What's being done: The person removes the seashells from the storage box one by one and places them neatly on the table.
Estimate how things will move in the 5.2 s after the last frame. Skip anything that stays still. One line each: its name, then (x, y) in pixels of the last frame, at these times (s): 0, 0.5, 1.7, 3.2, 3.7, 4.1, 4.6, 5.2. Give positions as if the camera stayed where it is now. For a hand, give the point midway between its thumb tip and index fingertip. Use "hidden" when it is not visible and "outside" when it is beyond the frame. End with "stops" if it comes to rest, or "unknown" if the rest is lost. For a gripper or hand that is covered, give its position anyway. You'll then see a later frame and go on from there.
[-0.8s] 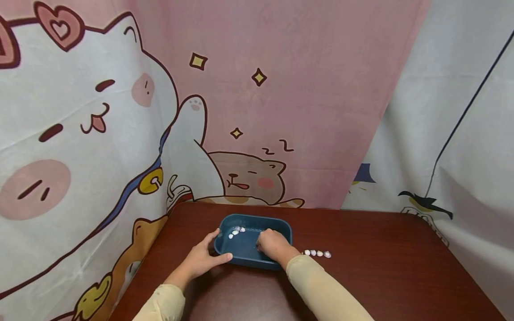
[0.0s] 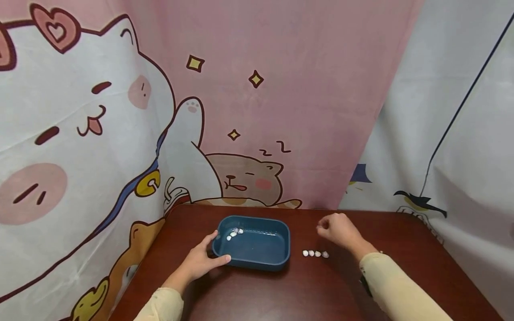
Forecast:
right hand: (322, 232) (338, 257) (339, 254) (336, 255) (259, 230) (233, 242) (264, 249) (266, 251)

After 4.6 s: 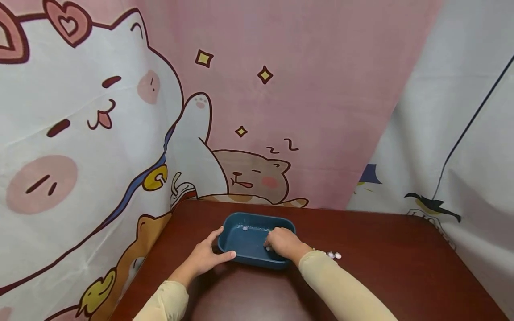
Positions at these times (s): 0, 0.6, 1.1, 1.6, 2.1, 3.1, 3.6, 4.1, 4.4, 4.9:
small purplish-white seashell: hidden hidden hidden hidden (261, 246) (320, 253) (351, 257) (346, 256) stops
right hand: (269, 247) (271, 248) (267, 243) (258, 260) (266, 245) (290, 232) (355, 260) (351, 259) stops

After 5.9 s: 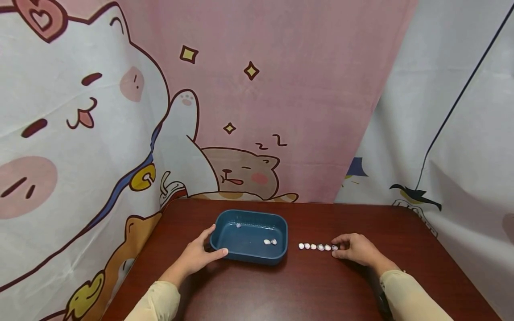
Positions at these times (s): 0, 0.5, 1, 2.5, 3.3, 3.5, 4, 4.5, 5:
right hand: (338, 251) (304, 224) (271, 244) (269, 245) (259, 243) (260, 243) (261, 245) stops

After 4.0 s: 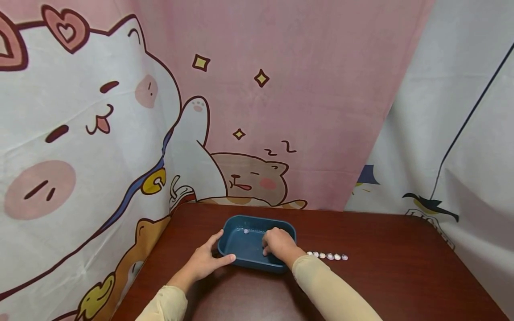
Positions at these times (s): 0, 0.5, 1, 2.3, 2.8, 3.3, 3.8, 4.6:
small white seashell: hidden hidden hidden hidden (288, 231) (367, 250) (356, 257) (351, 258)
right hand: (268, 252) (268, 251) (268, 255) (270, 255) (294, 233) (371, 252) (361, 259) (356, 260)

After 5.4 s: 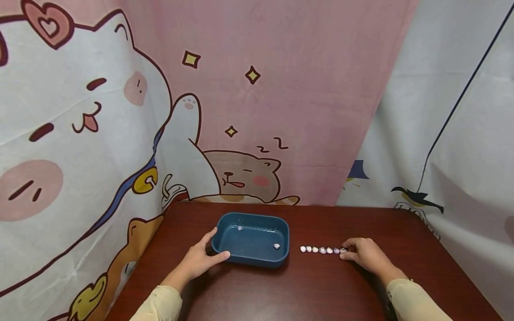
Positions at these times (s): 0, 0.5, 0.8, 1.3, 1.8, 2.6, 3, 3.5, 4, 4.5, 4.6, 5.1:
small white seashell: (276, 246) (276, 246) (276, 246) hidden hidden hidden hidden hidden hidden hidden hidden (286, 228)
right hand: (347, 254) (343, 228) (299, 221) (278, 242) (272, 248) (270, 243) (269, 247) (264, 245) (265, 247) (265, 250) (265, 251) (294, 231)

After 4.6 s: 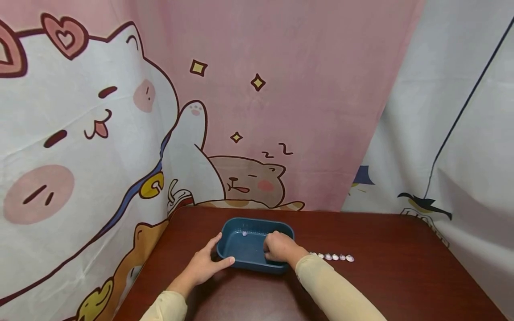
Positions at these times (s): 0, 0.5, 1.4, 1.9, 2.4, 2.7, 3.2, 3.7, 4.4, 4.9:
small white seashell: hidden (291, 233) (358, 260) stops
right hand: (270, 256) (299, 236) (364, 261) (362, 261) (364, 261) (364, 261) (344, 231) (248, 237) (262, 247) (268, 252)

